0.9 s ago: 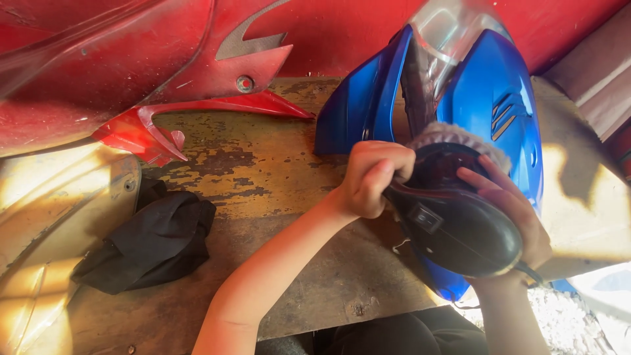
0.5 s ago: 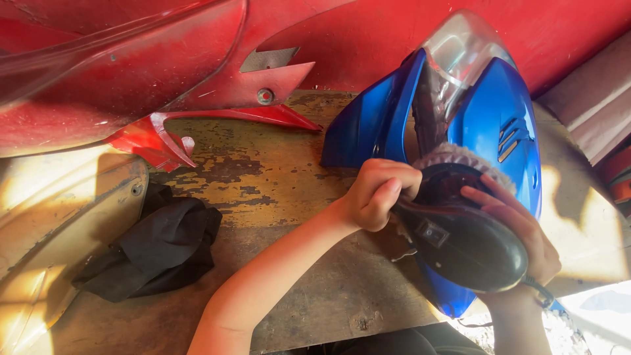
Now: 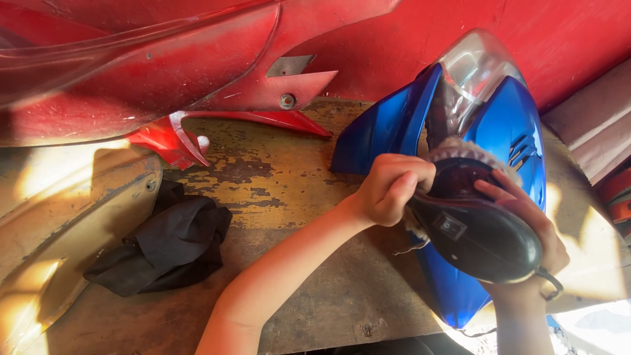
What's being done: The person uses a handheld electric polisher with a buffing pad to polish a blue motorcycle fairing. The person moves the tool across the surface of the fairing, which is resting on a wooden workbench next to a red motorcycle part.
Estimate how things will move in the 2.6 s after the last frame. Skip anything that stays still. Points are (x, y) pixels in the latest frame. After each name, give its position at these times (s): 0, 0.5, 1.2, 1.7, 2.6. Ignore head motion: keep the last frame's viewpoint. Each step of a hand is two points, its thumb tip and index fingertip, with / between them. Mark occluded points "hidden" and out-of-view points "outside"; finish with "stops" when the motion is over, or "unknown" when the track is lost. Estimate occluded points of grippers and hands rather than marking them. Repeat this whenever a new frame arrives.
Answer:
black electric polisher with buffing pad: (471, 217) (481, 213) (605, 265) outside outside
left hand: (417, 176)/(413, 191) (432, 186)/(422, 196) (576, 217)/(543, 226) outside/(619, 232) outside
right hand: (463, 223)/(505, 199) (466, 224)/(499, 199) (533, 259)/(621, 245) (588, 269)/outside outside

